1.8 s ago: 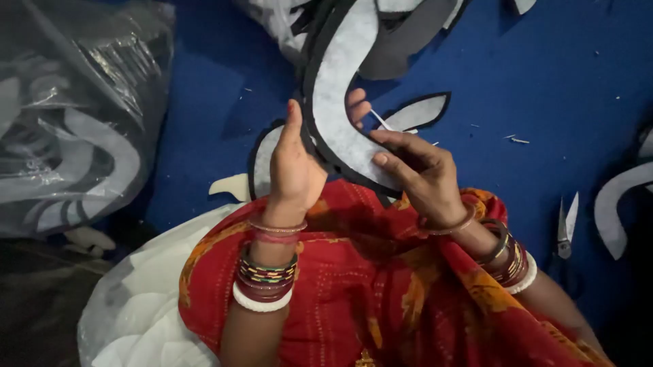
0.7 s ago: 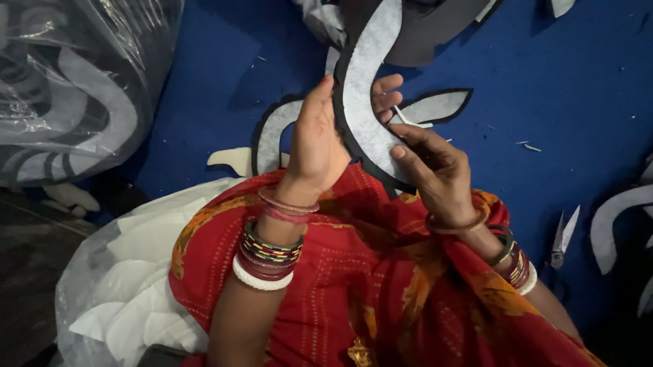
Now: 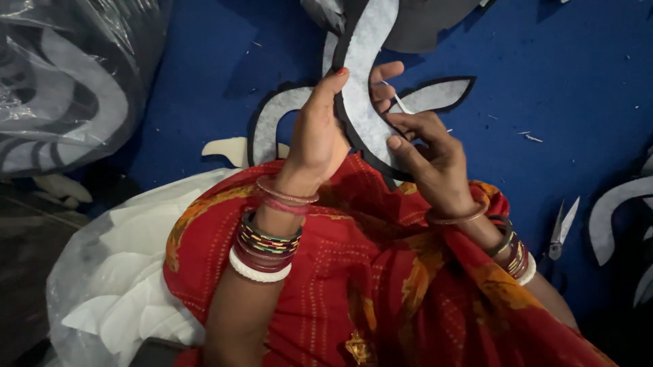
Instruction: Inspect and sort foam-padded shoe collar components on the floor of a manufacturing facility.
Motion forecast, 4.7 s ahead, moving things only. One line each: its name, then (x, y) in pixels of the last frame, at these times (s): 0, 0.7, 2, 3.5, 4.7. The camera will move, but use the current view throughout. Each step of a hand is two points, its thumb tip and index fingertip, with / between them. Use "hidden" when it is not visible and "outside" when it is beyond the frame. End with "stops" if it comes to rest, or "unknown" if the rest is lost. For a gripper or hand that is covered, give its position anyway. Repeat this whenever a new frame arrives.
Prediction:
stack of gray and black curved collar pieces: (357, 97) (299, 89) (318, 87) (380, 103) (398, 135)
left hand: (340, 70)/(383, 58) (262, 58)/(303, 61) (356, 105)/(358, 66) (351, 173)/(305, 18) (339, 191)/(369, 198)
right hand: (390, 143)/(391, 121) (385, 183)/(401, 131) (416, 160)/(416, 148) (469, 155)/(476, 150) (486, 149)/(500, 139)

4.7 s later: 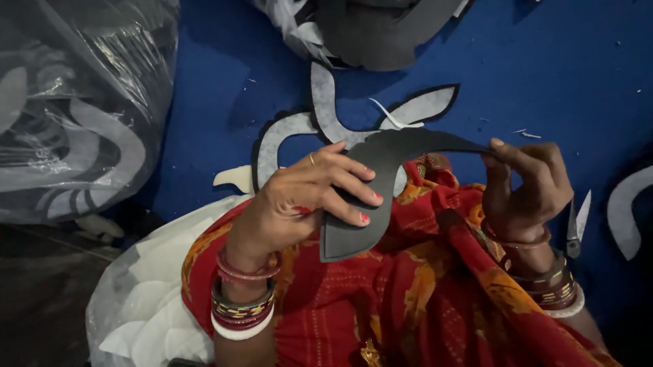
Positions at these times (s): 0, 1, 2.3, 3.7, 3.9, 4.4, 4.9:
stack of gray and black curved collar pieces: (386, 153) (341, 164) (365, 136) (315, 118) (316, 123) (371, 147) (389, 192)
left hand: (331, 217)/(355, 225) (359, 218)/(374, 123) (342, 156)/(362, 92) (331, 131)/(335, 112) (331, 136)/(336, 124) (366, 168)/(363, 167) (353, 159)/(368, 152)
right hand: (488, 151)/(499, 140) (450, 179)/(442, 174) (427, 163)/(420, 170) (416, 181)/(423, 174) (416, 190)/(425, 173) (414, 157)/(403, 135) (485, 200)/(475, 208)

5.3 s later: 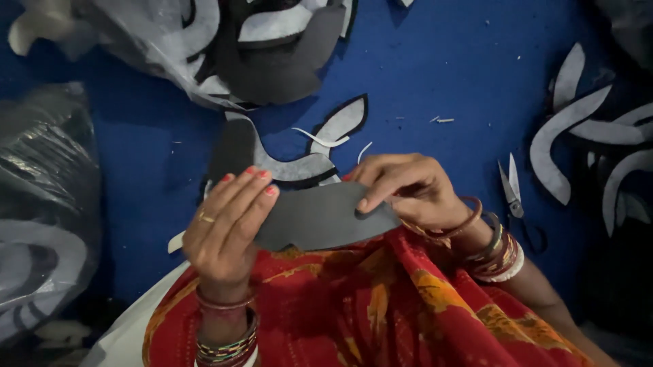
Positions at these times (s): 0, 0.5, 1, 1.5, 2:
stack of gray and black curved collar pieces: (296, 216) (388, 195) outside outside hidden
left hand: (267, 198)/(274, 188) (380, 200)/(378, 167) outside outside outside
right hand: (381, 206)/(368, 209) (440, 194)/(429, 181) outside outside outside

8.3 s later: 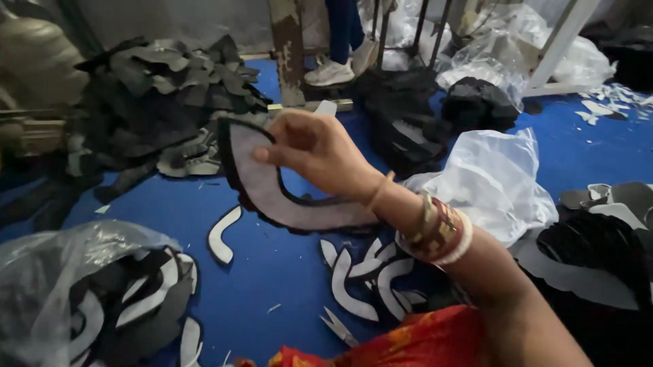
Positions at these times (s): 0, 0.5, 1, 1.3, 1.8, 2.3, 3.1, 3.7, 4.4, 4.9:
stack of gray and black curved collar pieces: (270, 199) (308, 232) (273, 270) outside outside outside outside outside outside outside
right hand: (259, 155)/(270, 150) (275, 180)/(288, 169) (225, 223)/(244, 204) outside outside outside outside outside outside (263, 318)/(258, 308)

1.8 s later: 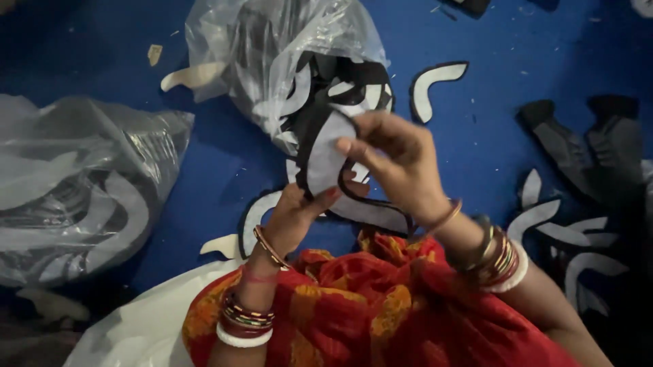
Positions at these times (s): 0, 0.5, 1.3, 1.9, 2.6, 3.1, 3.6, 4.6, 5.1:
stack of gray and black curved collar pieces: (324, 178) (331, 204) (343, 198) (339, 195) (338, 188) (301, 172) (303, 180) (338, 185) hidden
left hand: (337, 191)/(347, 181) (309, 179)/(327, 161) (315, 186)/(334, 164) (328, 196)/(353, 211) (317, 187)/(334, 193) (278, 160)/(316, 168) (278, 159)/(320, 168) (319, 182)/(325, 181) unknown
right hand: (342, 146)/(345, 136) (365, 196)/(352, 189) (382, 185)/(368, 176) (381, 153)/(376, 146) (381, 152)/(390, 134) (487, 129)/(490, 119) (479, 136)/(481, 125) (385, 151)/(385, 139) unknown

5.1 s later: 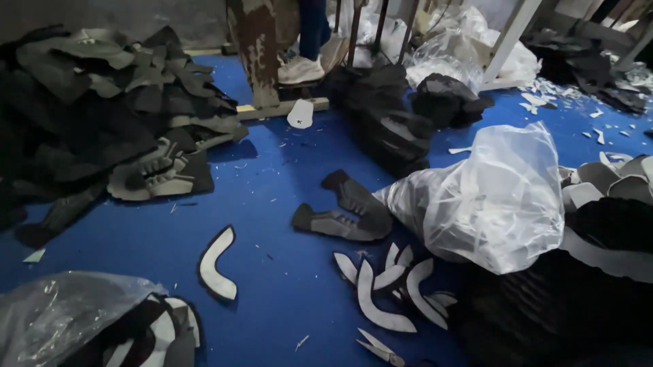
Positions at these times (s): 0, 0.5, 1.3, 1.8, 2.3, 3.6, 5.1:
curved foam-padded collar piece: outside outside outside (253, 363) (260, 338) stops

